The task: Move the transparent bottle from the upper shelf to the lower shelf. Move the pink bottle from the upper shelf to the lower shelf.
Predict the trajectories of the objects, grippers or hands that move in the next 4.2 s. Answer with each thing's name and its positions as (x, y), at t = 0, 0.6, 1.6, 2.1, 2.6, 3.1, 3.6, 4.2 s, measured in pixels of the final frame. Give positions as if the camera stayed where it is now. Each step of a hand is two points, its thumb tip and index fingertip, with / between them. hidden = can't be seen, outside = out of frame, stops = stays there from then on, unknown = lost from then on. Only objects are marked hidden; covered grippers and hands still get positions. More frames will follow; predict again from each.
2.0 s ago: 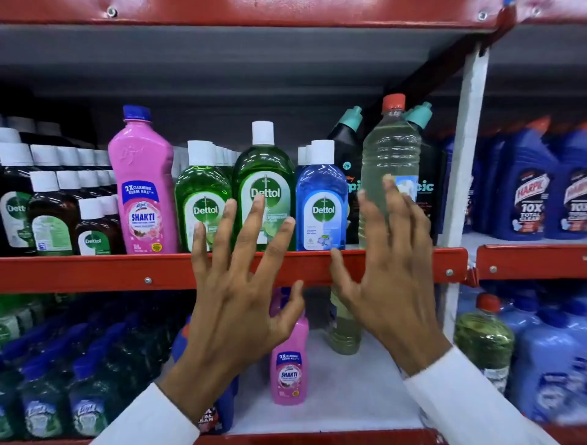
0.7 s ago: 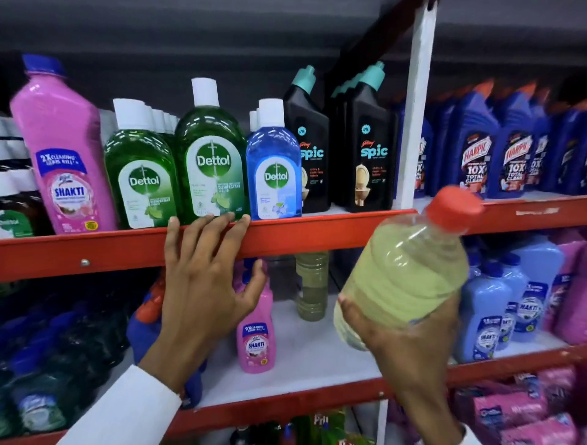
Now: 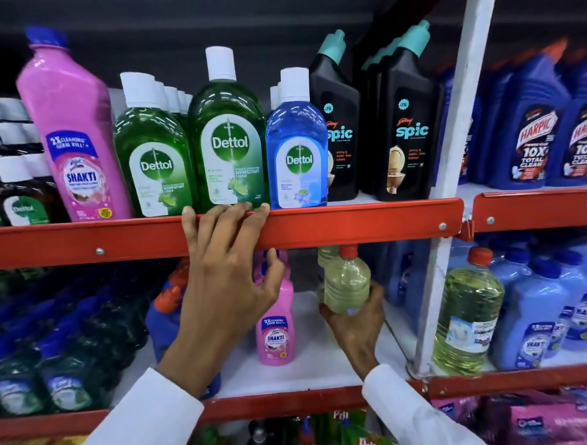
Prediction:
yellowish transparent bottle with red cap: (468, 314) (468, 314) (485, 317) (436, 319) (362, 314) stops
pink Shakti bottle with blue cap: (70, 133) (70, 133) (70, 133) (70, 133) (70, 133) (70, 133) (70, 133) (69, 113)
left hand: (268, 250)/(258, 210) (268, 247)/(259, 210) (290, 256)/(255, 216) (288, 255)/(256, 216) (276, 261)/(260, 212) (273, 263)/(259, 208) (159, 268)/(126, 215) (122, 278)/(100, 226)
right hand: (318, 305)/(357, 285) (324, 304)/(361, 277) (445, 321)/(500, 312) (382, 341)/(444, 309) (330, 332)/(373, 306) (334, 326)/(390, 296) (175, 221)/(185, 172) (38, 137)/(64, 49)

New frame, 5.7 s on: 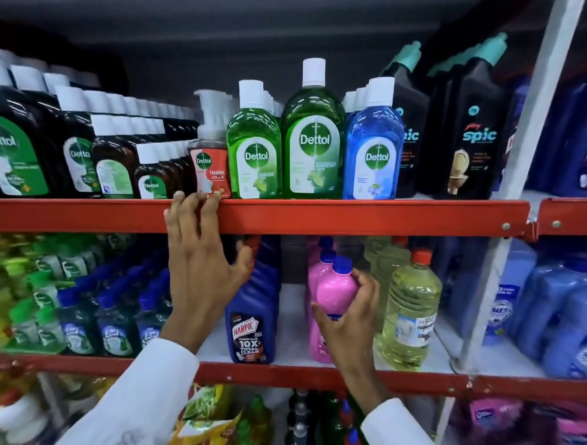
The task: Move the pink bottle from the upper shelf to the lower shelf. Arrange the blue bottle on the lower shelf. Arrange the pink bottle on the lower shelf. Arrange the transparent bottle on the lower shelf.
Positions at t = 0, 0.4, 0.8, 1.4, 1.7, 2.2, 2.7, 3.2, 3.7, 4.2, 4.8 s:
left hand: (239, 240)/(211, 197) (237, 240)/(212, 197) (229, 261)/(209, 226) (244, 353)/(238, 324) (241, 351)/(235, 322) (242, 353)/(237, 325) (263, 356)/(266, 347) (318, 347)/(308, 333) (316, 352)/(304, 333) (417, 359)/(394, 321) (413, 358)/(390, 322)
right hand: (313, 296)/(350, 270) (307, 308)/(340, 273) (310, 305)/(346, 277) (267, 354)/(268, 336) (265, 354)/(268, 337) (268, 353)/(272, 335) (357, 364)/(351, 345) (341, 354)/(337, 333) (351, 360)/(344, 337) (429, 363)/(427, 325) (426, 364)/(418, 328)

